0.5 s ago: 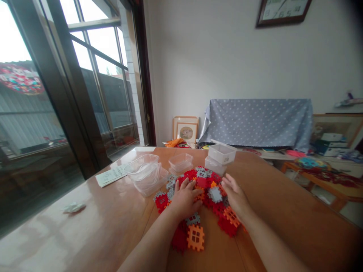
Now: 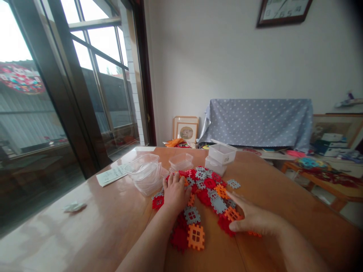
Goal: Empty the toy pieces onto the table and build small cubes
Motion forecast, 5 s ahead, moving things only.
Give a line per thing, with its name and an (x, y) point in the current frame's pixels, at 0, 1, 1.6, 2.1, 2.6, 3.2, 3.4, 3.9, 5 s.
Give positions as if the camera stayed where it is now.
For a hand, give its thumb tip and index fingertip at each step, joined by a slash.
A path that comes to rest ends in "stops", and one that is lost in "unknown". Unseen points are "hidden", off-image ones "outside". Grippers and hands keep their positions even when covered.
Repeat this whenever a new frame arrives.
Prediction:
pile of red, grey and orange toy pieces: (200, 195) (197, 187) (190, 188) (197, 192) (192, 188) (192, 187) (192, 184) (190, 187) (195, 190)
orange window tile: (196, 236) (196, 236) (197, 244) (190, 225) (188, 231) stops
orange lattice tile: (233, 215) (233, 224) (230, 220) (230, 220) (215, 214) (208, 209) (200, 220) stops
orange square tile: (255, 233) (255, 233) (255, 233) (247, 227) (235, 223) (221, 203) (221, 203) (212, 202) hidden
left hand: (191, 190)/(187, 180) (202, 198)/(205, 198) (223, 252)/(224, 204) (202, 215)/(201, 188) (207, 219)/(206, 194) (215, 224)/(208, 194) (214, 224)/(208, 192) (211, 217)/(205, 196) (201, 198)/(197, 183)
right hand: (234, 226)/(227, 193) (218, 199)/(216, 186) (239, 215)/(237, 198) (235, 215)/(232, 196) (226, 224)/(223, 209) (219, 195)/(220, 194) (222, 195)/(222, 196) (216, 195)/(215, 195) (228, 175)/(233, 173)

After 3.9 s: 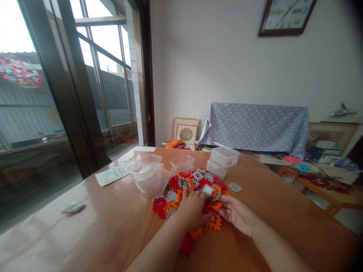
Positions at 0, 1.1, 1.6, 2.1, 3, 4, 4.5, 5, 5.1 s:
pile of red, grey and orange toy pieces: (194, 189) (200, 193) (201, 190) (201, 192) (200, 196) (195, 198) (200, 200) stops
grey square tile: (235, 187) (233, 187) (225, 190) (224, 191) (220, 194) (218, 198) hidden hidden hidden
left hand: (216, 221)/(209, 199) (207, 201)/(202, 186) (215, 218)/(207, 193) (209, 212)/(201, 189) (207, 212)/(201, 189) (185, 185)/(187, 176) (199, 202)/(193, 182) stops
right hand: (220, 198)/(219, 199) (231, 178)/(236, 176) (221, 183)/(222, 184) unknown

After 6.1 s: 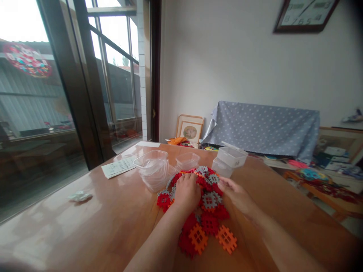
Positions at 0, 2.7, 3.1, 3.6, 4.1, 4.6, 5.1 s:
pile of red, grey and orange toy pieces: (205, 198) (198, 180) (200, 180) (207, 188) (203, 189) (204, 190) (203, 183)
orange window tile: (198, 238) (210, 224) (214, 223) stops
orange lattice tile: (226, 239) (219, 219) stops
left hand: (196, 185)/(198, 178) (219, 218)/(218, 195) (210, 211)/(214, 199) (204, 193)/(207, 185) (202, 197)/(203, 184) (199, 190)/(201, 184) (211, 196)/(212, 191)

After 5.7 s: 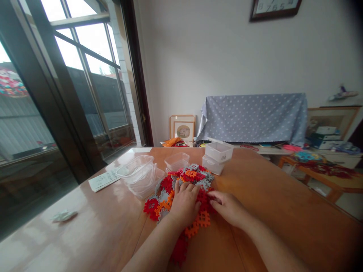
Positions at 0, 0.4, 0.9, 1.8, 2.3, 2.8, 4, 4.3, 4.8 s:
pile of red, grey and orange toy pieces: (186, 183) (185, 182) (178, 191) (180, 188) (180, 188) (181, 189) (189, 198) (184, 197) (188, 197)
red square tile: hidden (205, 200) (209, 198) (218, 209) (209, 193) (229, 205) hidden hidden hidden
left hand: (200, 203)/(202, 189) (200, 204)/(203, 189) (209, 205)/(207, 182) (217, 208)/(215, 202) (210, 195)/(203, 195) (208, 212)/(212, 205) (183, 184)/(187, 180) (175, 181)/(178, 177) (185, 192)/(183, 190)
right hand: (211, 203)/(206, 196) (211, 203)/(205, 194) (216, 189)/(211, 185) (216, 195)/(214, 193) (210, 203)/(210, 184) (235, 215)/(224, 204) (207, 221)/(208, 208) (203, 217)/(202, 203) (205, 208)/(202, 195)

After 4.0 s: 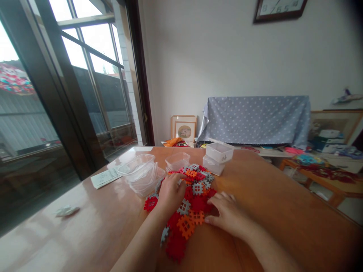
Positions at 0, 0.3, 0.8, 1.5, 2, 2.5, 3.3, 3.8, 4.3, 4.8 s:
red square tile: hidden hidden hidden hidden (225, 212) (225, 212) (225, 212) (228, 211) (227, 212) (217, 220)
red square tile: hidden hidden hidden (181, 181) (202, 190) (210, 192) (216, 196) (228, 205) (227, 209) (216, 218)
left hand: (183, 183)/(188, 180) (175, 179)/(178, 176) (185, 191)/(183, 189) (185, 180)/(182, 181) (196, 188)/(194, 187) (206, 192)/(201, 190) (207, 194)/(203, 192) (198, 187)/(195, 188) (195, 185)/(193, 187) (196, 189)/(194, 190)
right hand: (206, 220)/(208, 207) (203, 217)/(202, 203) (204, 208)/(201, 194) (213, 193)/(210, 186) (213, 191)/(210, 182) (214, 189)/(213, 189) (219, 207)/(215, 190) (231, 216)/(225, 202) (231, 221)/(229, 207) (220, 232)/(219, 216)

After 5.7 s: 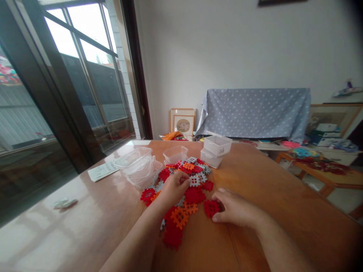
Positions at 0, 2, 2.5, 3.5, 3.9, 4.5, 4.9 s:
pile of red, grey and orange toy pieces: (184, 193) (181, 189) (182, 189) (182, 183) (182, 183) (182, 183) (186, 183)
left hand: (190, 182)/(190, 183) (164, 183)/(166, 178) (169, 188)/(168, 185) (187, 216)/(183, 202) (185, 222)/(187, 204) (178, 205)/(180, 200) (188, 193)/(189, 192)
right hand: (216, 220)/(215, 207) (215, 186)/(212, 186) (215, 186)/(212, 186) (213, 189)/(210, 188) (216, 186)/(213, 187) (214, 188)/(212, 189) (210, 191)/(204, 183)

